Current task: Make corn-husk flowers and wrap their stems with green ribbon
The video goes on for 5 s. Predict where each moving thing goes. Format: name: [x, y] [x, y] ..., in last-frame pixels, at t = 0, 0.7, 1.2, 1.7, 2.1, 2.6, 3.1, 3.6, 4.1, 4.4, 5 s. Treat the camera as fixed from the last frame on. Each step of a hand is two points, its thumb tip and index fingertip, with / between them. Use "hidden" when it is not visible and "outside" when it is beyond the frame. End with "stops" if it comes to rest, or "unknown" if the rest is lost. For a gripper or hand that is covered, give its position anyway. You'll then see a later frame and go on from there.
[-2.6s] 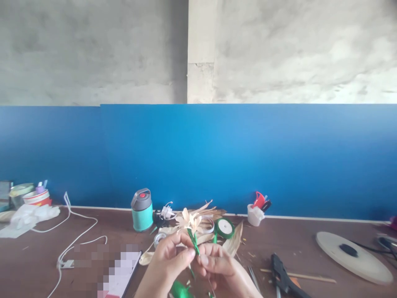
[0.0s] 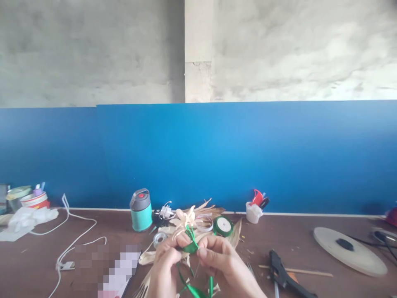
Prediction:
corn-husk flower sprig with green stem: [189, 231] [188, 232] [187, 231] [185, 233] [186, 234] [185, 234] [185, 233] [181, 233] [180, 234] [190, 232] [209, 248]
green ribbon strand: [192, 288] [174, 287] [198, 275] [195, 277] [201, 268] [201, 265] [200, 258] [194, 257] [193, 255] [204, 270] [210, 296]
left hand: [186, 248]/[188, 255] [190, 248]/[196, 260] [195, 244]/[193, 252] [193, 247]/[188, 254] [194, 247]/[189, 255] [195, 244]/[189, 255] [199, 239]/[190, 251] [195, 238]/[190, 250] [195, 238]/[188, 252] [201, 243]/[191, 257] [216, 275]/[201, 283]
right hand: [198, 248]/[201, 258] [198, 246]/[202, 256] [197, 247]/[201, 258] [195, 250]/[199, 258] [195, 249]/[199, 257] [194, 246]/[199, 256] [199, 244]/[201, 255] [198, 243]/[196, 255] [197, 246]/[195, 256] [200, 242]/[198, 242] [213, 277]/[208, 267]

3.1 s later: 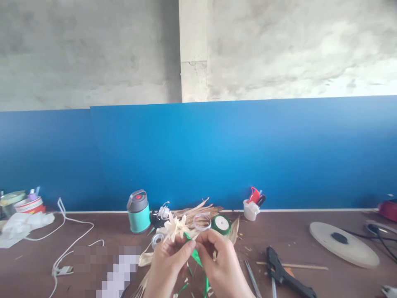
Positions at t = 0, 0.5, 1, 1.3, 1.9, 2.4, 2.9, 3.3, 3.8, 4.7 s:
corn-husk flower sprig with green stem: [182, 233] [178, 233] [177, 233] [187, 232] [205, 247] [201, 254] [206, 249] [202, 246] [206, 242] [203, 243]
green ribbon strand: [197, 257] [191, 256] [189, 255] [201, 269] [207, 295] outside outside outside outside outside
left hand: [196, 238]/[187, 251] [192, 237]/[188, 249] [191, 237]/[185, 252] [198, 242]/[188, 256] [213, 273]/[198, 281] [211, 280]/[198, 285] [209, 281]/[201, 284] [204, 268]/[199, 278] [202, 265]/[198, 275] [201, 268]/[199, 275]
right hand: [196, 243]/[198, 254] [195, 242]/[193, 255] [194, 245]/[192, 255] [197, 241]/[195, 241] [209, 275]/[204, 266] [204, 278]/[198, 272] [206, 271]/[209, 275] [199, 264]/[203, 268] [199, 261]/[202, 264] [199, 261]/[207, 260]

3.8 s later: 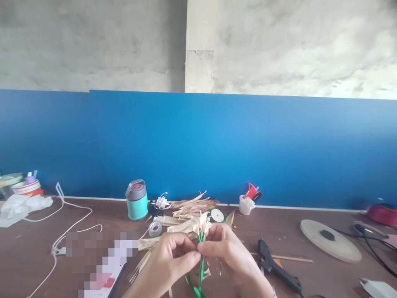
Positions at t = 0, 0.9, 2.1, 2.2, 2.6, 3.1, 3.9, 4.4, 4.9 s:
corn-husk flower sprig with green stem: [202, 232] [200, 232] [191, 222] [185, 218] [185, 218] [183, 223] [177, 229] [173, 232] [181, 227]
green ribbon strand: [195, 286] [192, 291] [187, 273] [186, 269] [184, 273] [179, 276] [196, 278] [181, 274] [200, 269]
left hand: [198, 252]/[193, 261] [196, 255]/[194, 261] [196, 239]/[190, 249] [191, 233]/[186, 244] [191, 235]/[186, 247] [188, 242]/[183, 248] [190, 244]/[186, 250] [188, 245]/[185, 245] [192, 243]/[187, 250]
right hand: [195, 249]/[198, 252] [195, 249]/[203, 248] [193, 234]/[196, 235] [194, 229]/[193, 237] [192, 243]/[189, 253] unknown

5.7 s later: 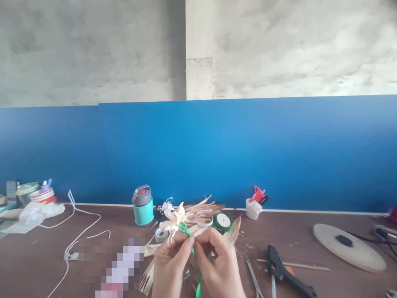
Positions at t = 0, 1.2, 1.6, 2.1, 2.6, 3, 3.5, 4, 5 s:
corn-husk flower sprig with green stem: [180, 224] [175, 218] [183, 222] [184, 231] [180, 235] [181, 243] [178, 242] [182, 236] [180, 233]
green ribbon strand: [199, 287] [190, 271] [195, 279] [175, 288] [170, 286] [183, 290] [186, 289] [198, 293] [192, 277]
left hand: [196, 238]/[192, 245] [182, 237]/[173, 242] [189, 242]/[183, 251] [194, 255]/[191, 265] [190, 258]/[190, 262] [190, 263]/[186, 268] [188, 262]/[180, 261] [190, 253]/[186, 258] [192, 246]/[187, 251]

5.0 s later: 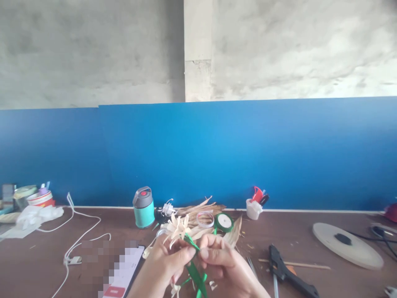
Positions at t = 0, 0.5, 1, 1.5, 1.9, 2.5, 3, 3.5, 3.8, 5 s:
corn-husk flower sprig with green stem: [183, 233] [183, 229] [182, 228] [181, 228] [182, 225] [199, 235] [205, 239] [207, 236] [209, 237] [204, 240]
green ribbon strand: [196, 277] [199, 272] [194, 283] [194, 288] [192, 282] [196, 286] [192, 289] [196, 288] [191, 291] [200, 290]
left hand: [195, 247]/[190, 252] [195, 239]/[191, 248] [195, 240]/[193, 249] [198, 242]/[196, 249] [195, 237]/[192, 248] [206, 262]/[199, 268] [207, 266]/[203, 265] [200, 260]/[199, 262] [202, 264]/[198, 270] [208, 268]/[200, 269]
right hand: [201, 250]/[206, 258] [198, 241]/[203, 253] [200, 242]/[203, 259] [201, 244]/[202, 259] [197, 245]/[195, 256] [205, 245]/[205, 260] [202, 258]/[209, 264] [203, 249]/[211, 258] [204, 253]/[215, 264] [200, 256]/[207, 260]

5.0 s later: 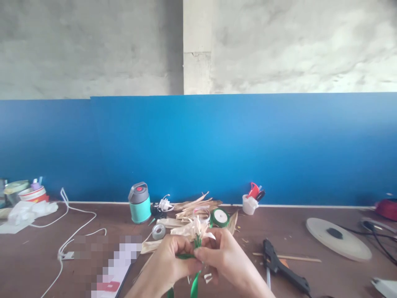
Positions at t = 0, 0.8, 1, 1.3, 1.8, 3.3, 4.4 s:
corn-husk flower sprig with green stem: [199, 236] [188, 226] [183, 225] [177, 231] [167, 239] [174, 225] [180, 226]
green ribbon strand: [194, 286] [182, 282] [179, 282] [174, 281] [164, 285] [179, 280] [172, 283]
left hand: [202, 264]/[195, 264] [202, 242]/[186, 248] [196, 239]/[186, 249] [192, 251]/[189, 256] [179, 271]/[172, 261] [190, 233]/[187, 234] [194, 248]/[191, 245]
right hand: [195, 252]/[202, 256] [196, 235]/[197, 230] [194, 241]/[194, 258] [194, 260]/[191, 266] [180, 283]/[176, 279] [194, 236]/[197, 251] [194, 256]/[197, 270]

